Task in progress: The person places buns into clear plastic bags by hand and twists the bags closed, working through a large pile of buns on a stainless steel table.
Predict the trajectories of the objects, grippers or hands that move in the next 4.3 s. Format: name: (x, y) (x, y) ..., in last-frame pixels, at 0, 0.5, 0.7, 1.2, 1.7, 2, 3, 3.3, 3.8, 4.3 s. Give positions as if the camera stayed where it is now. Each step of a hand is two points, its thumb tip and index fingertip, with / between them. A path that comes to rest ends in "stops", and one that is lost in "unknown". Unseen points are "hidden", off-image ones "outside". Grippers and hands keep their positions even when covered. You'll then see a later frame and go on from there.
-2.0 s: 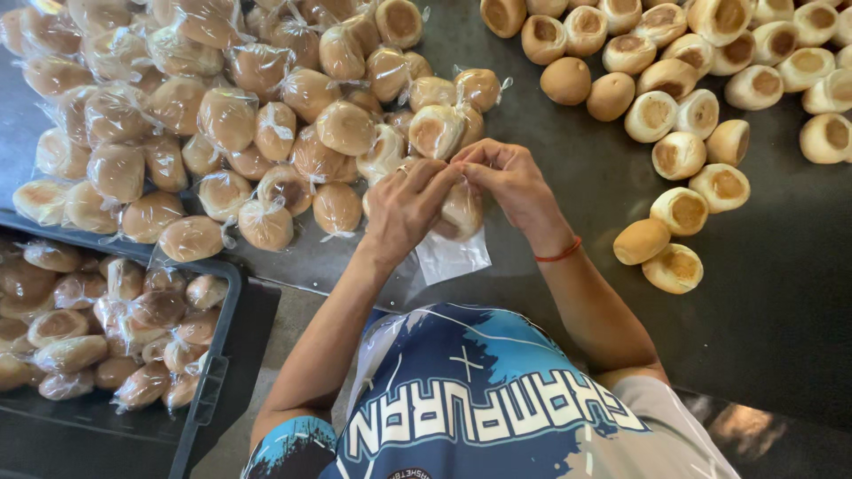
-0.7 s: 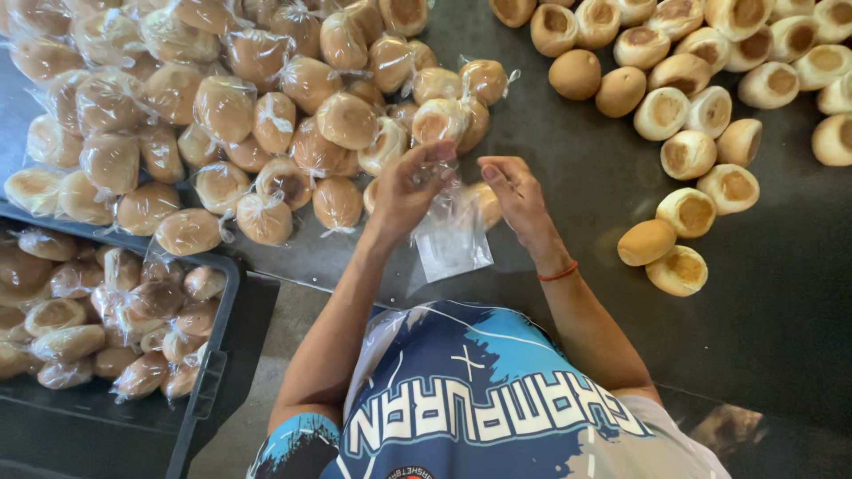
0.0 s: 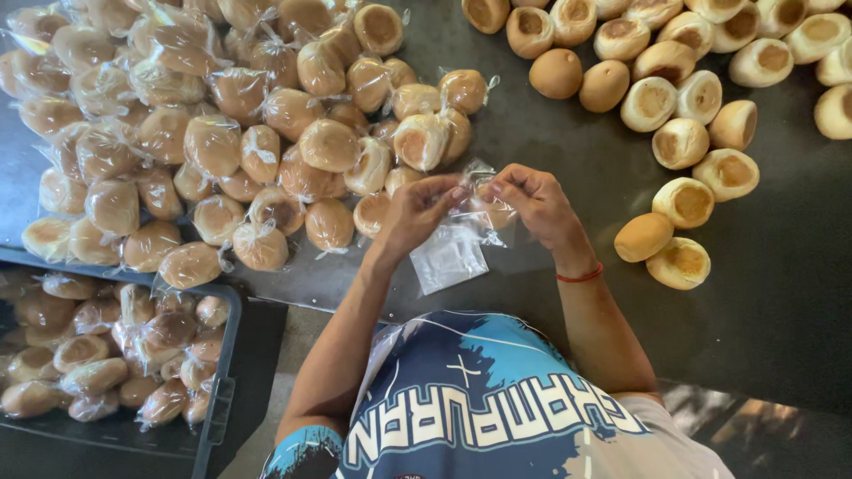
golden brown bun: (643, 237) (643, 237) (638, 236) (535, 194) (497, 191) (498, 205) (481, 257) (477, 259) (460, 216) hidden
clear plastic bag: (479, 202) (501, 198) (479, 189) (489, 180) (485, 200) (491, 213) (481, 253) (477, 255) (461, 215) hidden
left hand: (457, 191)/(458, 172) (475, 201)/(475, 207) (467, 192)/(459, 171) (479, 201)/(475, 157) (475, 216)/(486, 160) (471, 218)/(491, 172) (458, 239)/(470, 230) (468, 232)/(477, 215) (455, 211)/(456, 208) (451, 183)/(446, 149)
right hand: (497, 186)/(490, 192) (523, 207)/(529, 205) (599, 238)/(662, 211) (544, 213)/(561, 166) (493, 217)/(495, 165) (498, 216)/(497, 194) (479, 223)/(473, 213) (483, 209)/(477, 213) (476, 215)/(473, 211) (472, 194)/(467, 190)

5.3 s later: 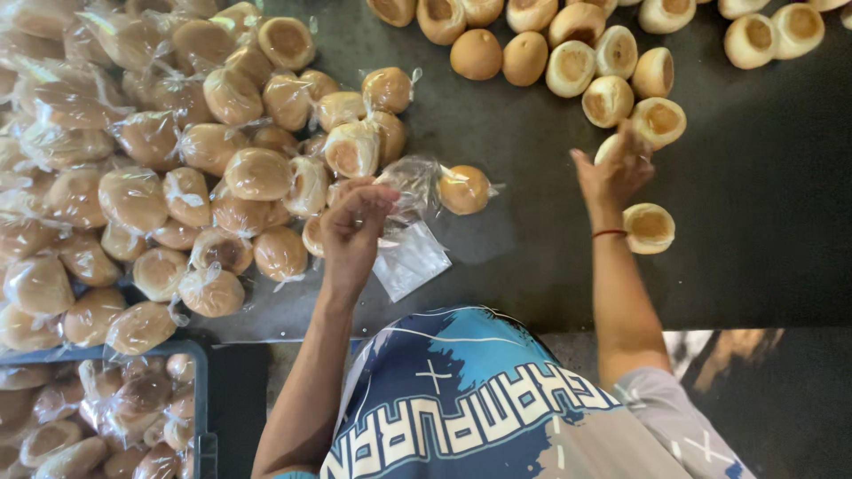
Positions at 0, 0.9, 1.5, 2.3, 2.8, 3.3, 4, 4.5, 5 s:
pale bun with browned base: (614, 152) (421, 201) (411, 198) (363, 214) (387, 271) (357, 282) (342, 280) stops
clear plastic bag: (410, 186) (422, 192) (431, 204) (391, 195) (406, 254) (381, 263) hidden hidden hidden
clear plastic bag: hidden hidden hidden hidden hidden hidden (386, 218) (420, 196) (416, 173)
left hand: (387, 199)/(392, 198) (405, 219)/(408, 166) (412, 230)/(429, 179) (375, 213)/(365, 219) (390, 237)/(390, 231) (371, 241)/(372, 240) (366, 211)/(347, 179) (396, 195)/(393, 193) (389, 198)/(394, 187)
right hand: (576, 154)/(626, 120) (429, 219)/(423, 171) (438, 207)/(432, 186) (404, 240)/(404, 233) (406, 220)/(402, 220) (379, 247)/(368, 239) (395, 209)/(385, 205) (445, 193)/(456, 178) (612, 228)/(667, 199)

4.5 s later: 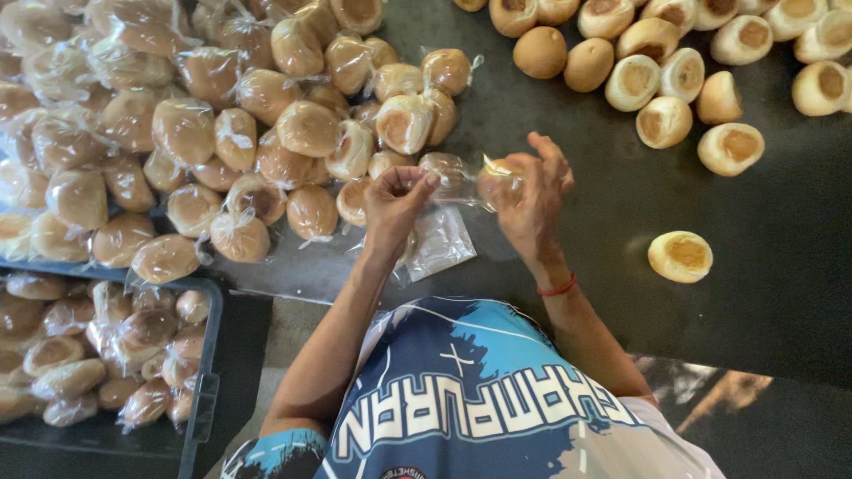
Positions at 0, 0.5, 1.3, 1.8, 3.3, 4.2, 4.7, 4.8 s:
pale bun with browned base: (679, 255) (683, 257) (495, 196) (510, 185) (512, 176) (462, 179) (450, 254) (439, 206)
clear plastic bag: (459, 184) (461, 159) (515, 153) (483, 156) (475, 151) (477, 165) (452, 233) (447, 199)
left hand: (435, 178)/(432, 176) (429, 179)/(437, 169) (467, 212)/(482, 156) (469, 182)/(462, 147) (453, 202)/(463, 151) (451, 200)/(447, 139) (445, 189)/(443, 180) (443, 178)/(441, 175)
right hand: (487, 184)/(501, 171) (639, 252)/(702, 232) (488, 226)/(503, 181) (505, 207)/(528, 159) (499, 198)/(550, 150) (473, 215)/(470, 166) (480, 186)/(476, 189) (481, 187)/(477, 190)

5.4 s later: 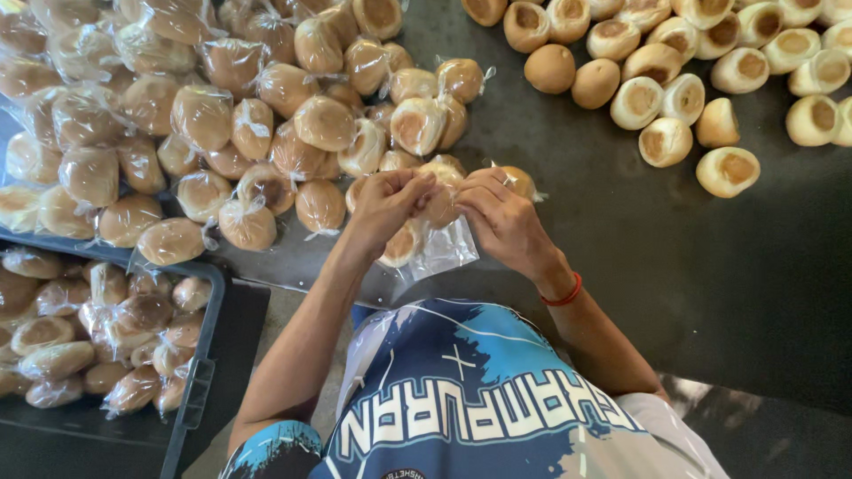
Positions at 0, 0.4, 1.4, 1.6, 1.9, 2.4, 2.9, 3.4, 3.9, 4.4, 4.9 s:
pale bun with browned base: (441, 193) (444, 231) (439, 203) (433, 196) (425, 248) (362, 273) (326, 259) (316, 238) stops
stack of clear plastic bags: (443, 249) (443, 249) (443, 249) (443, 249) (443, 249) (443, 249) (443, 249) (433, 240) (464, 215) (511, 211) (607, 226)
clear plastic bag: (441, 193) (445, 230) (442, 203) (435, 195) (428, 243) (365, 269) (327, 260) hidden hidden hidden hidden
left hand: (431, 175)/(434, 190) (438, 206)/(446, 203) (434, 182)/(432, 184) (415, 171)/(411, 185) (417, 209)/(422, 199) (349, 245)/(343, 247) (299, 230)/(297, 233) (324, 230)/(299, 219) (447, 237)/(449, 206) (523, 234)/(524, 219) (540, 204)/(534, 195)
right hand: (460, 206)/(462, 199) (453, 218)/(447, 210) (455, 187)/(456, 183) (460, 184)/(458, 179) (432, 205)/(429, 200) (363, 250)/(355, 242) (375, 254)/(374, 245) (443, 267)/(434, 241) (459, 259)/(452, 247) (563, 244)/(572, 229) (550, 207)/(541, 201)

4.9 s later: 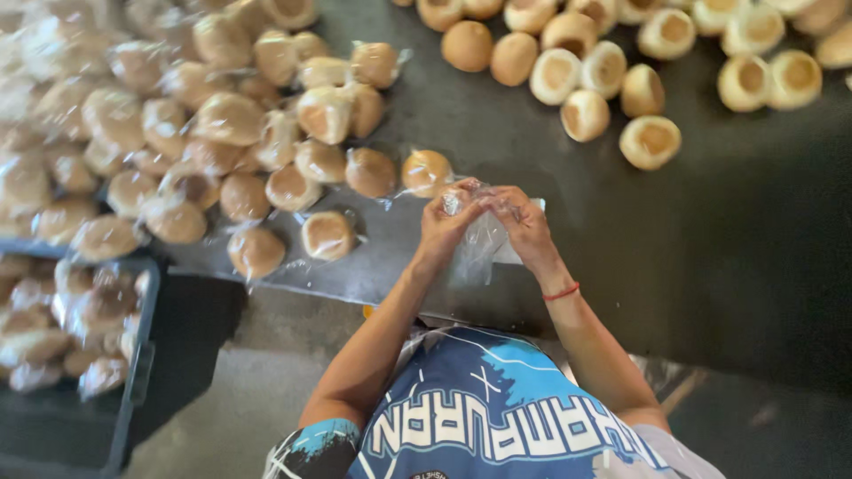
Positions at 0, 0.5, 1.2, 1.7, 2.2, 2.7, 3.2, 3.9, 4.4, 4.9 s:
pale bun with browned base: (584, 114) (584, 114) (584, 114) (584, 114) (584, 114) (584, 114) (584, 114) (584, 114) (584, 114) (562, 135)
clear plastic bag: (477, 237) (427, 218) (404, 184) (497, 114) (526, 136) (485, 172) (468, 206) (445, 174) (455, 190) (435, 123)
left hand: (480, 202)/(475, 193) (419, 193)/(414, 183) (376, 174)/(383, 177) (431, 180)/(450, 166) (454, 179)/(467, 179) (449, 174)/(447, 162) (462, 197)/(465, 187) (433, 184)/(433, 166) (443, 194)/(442, 172) (430, 154)/(429, 119)
right hand: (489, 205)/(482, 199) (448, 189)/(444, 196) (425, 201)/(427, 199) (473, 118)/(466, 129) (482, 150)/(481, 155) (519, 168)/(568, 145) (487, 178)/(489, 184) (481, 179)/(480, 179) (479, 185)/(478, 185) (559, 143)/(583, 123)

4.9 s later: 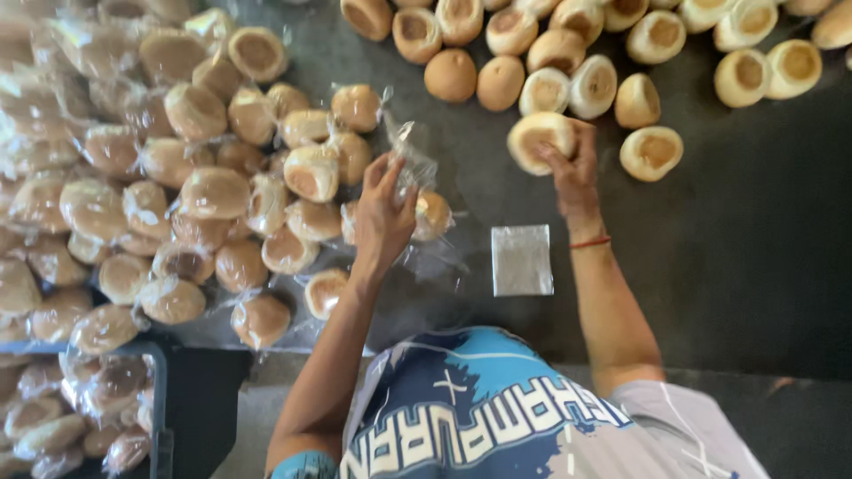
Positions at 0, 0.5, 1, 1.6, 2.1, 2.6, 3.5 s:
pale bun with browned base: (541, 142) (422, 197) (405, 225) (407, 229) (414, 272) (394, 261) hidden
clear plastic bag: (410, 160) (434, 146) (413, 216) (418, 215) (422, 260) (402, 251) hidden
clear plastic bag: (433, 259) (433, 259) (433, 259) (433, 259) (433, 259) (433, 259) (352, 245)
left hand: (411, 191)/(402, 157) (422, 216)/(414, 160) (408, 230)/(413, 183) (377, 231)/(381, 228) (402, 244)/(406, 237) (386, 228)/(389, 224) (265, 220)/(287, 212)
right hand: (539, 148)/(560, 121) (426, 197)/(432, 155) (410, 204)/(402, 177) (439, 215)/(434, 217) (403, 227)/(399, 224) (397, 235)/(389, 224) (391, 285)/(374, 257)

